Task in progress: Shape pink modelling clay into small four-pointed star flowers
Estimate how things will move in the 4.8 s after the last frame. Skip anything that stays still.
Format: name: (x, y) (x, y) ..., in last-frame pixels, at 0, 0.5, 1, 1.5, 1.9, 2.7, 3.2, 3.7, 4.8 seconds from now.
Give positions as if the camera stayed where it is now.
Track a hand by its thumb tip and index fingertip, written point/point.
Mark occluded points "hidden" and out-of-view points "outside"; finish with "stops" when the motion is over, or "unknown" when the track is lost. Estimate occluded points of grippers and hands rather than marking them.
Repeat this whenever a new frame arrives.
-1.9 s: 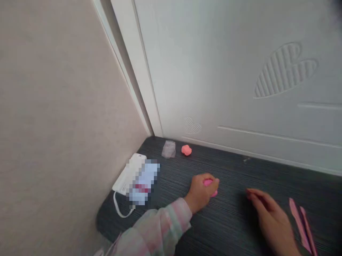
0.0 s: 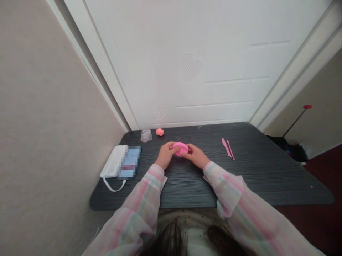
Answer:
pink modelling clay: (181, 149) (181, 148) (185, 147) (186, 149) (182, 153) (182, 157) (190, 153) (204, 137) (183, 145)
left hand: (181, 148)/(180, 145) (179, 145)/(178, 144) (183, 147)/(180, 142) (182, 151)/(181, 147) (182, 148)/(186, 152) (185, 163)/(183, 163) (191, 154)/(190, 161) (192, 146)/(187, 158) (180, 145)/(181, 146)
right hand: (180, 154)/(182, 151) (183, 151)/(186, 152) (186, 149)/(186, 148) (189, 150)/(189, 150) (186, 153)/(181, 147) (183, 159)/(185, 157) (188, 148)/(190, 151) (198, 138)/(201, 139) (182, 148)/(183, 145)

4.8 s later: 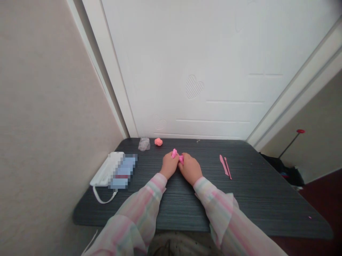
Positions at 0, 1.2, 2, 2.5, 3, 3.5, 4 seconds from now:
pink modelling clay: (181, 159) (195, 154) (198, 160) (191, 157) (186, 154) (180, 159) (179, 158)
pink clay lump: (174, 153) hidden hidden hidden (155, 156) stops
left hand: (178, 158)/(179, 159) (165, 152)/(164, 155) (161, 154)/(163, 149) (162, 156)/(162, 148) (181, 158)/(181, 150) (183, 165)/(183, 158) (181, 159)/(179, 159)
right hand: (180, 161)/(180, 158) (187, 153)/(192, 153) (197, 148)/(195, 157) (201, 145)/(200, 157) (184, 157)/(186, 151) (182, 159)/(179, 157) (178, 164)/(178, 154)

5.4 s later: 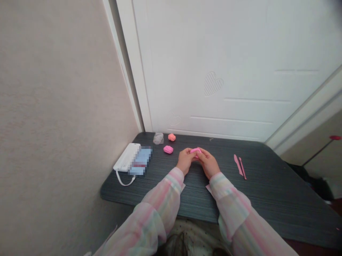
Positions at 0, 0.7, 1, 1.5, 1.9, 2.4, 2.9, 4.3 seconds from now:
pink modelling clay: (196, 151) (193, 157) (194, 160) (194, 158) (195, 158) (196, 157) (214, 149) (210, 158)
pink clay lump: hidden hidden hidden hidden hidden hidden (188, 159) (170, 158)
left hand: (200, 152)/(195, 153) (198, 163)/(197, 153) (194, 165)/(195, 156) (193, 163)/(192, 163) (192, 164)/(194, 166) (192, 162)/(194, 162) (192, 161)/(193, 158) (171, 159)/(174, 153)
right hand: (197, 152)/(194, 149) (195, 156)/(195, 156) (192, 160)/(192, 159) (192, 160)/(192, 160) (194, 157)/(192, 153) (194, 160)/(195, 159) (210, 149)/(210, 147) (208, 148)/(206, 154)

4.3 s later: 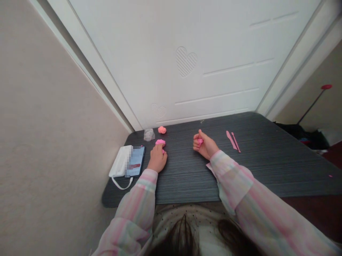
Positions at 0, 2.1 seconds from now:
pink modelling clay: (200, 142) (189, 150)
left hand: (165, 152)/(167, 146) (174, 137)/(183, 130)
right hand: (196, 132)/(196, 138) (186, 136)/(186, 123)

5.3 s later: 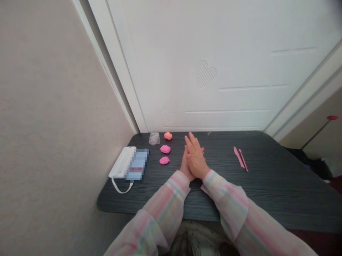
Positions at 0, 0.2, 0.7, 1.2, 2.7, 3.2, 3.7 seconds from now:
left hand: (185, 145)/(196, 141) (179, 143)/(194, 137) (178, 144)/(187, 136) (183, 146)/(191, 138) (187, 149)/(192, 142) (185, 149)/(192, 143) (179, 146)/(187, 137)
right hand: (186, 156)/(185, 137) (191, 155)/(191, 138) (199, 149)/(197, 136) (197, 150)/(198, 138) (179, 157)/(179, 141) (178, 162)/(175, 146) (194, 151)/(193, 136)

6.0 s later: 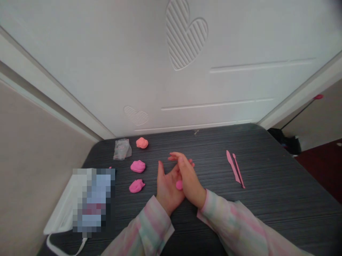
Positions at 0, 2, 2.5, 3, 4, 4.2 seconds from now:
pink modelling clay: (180, 185) hidden hidden (179, 194) stops

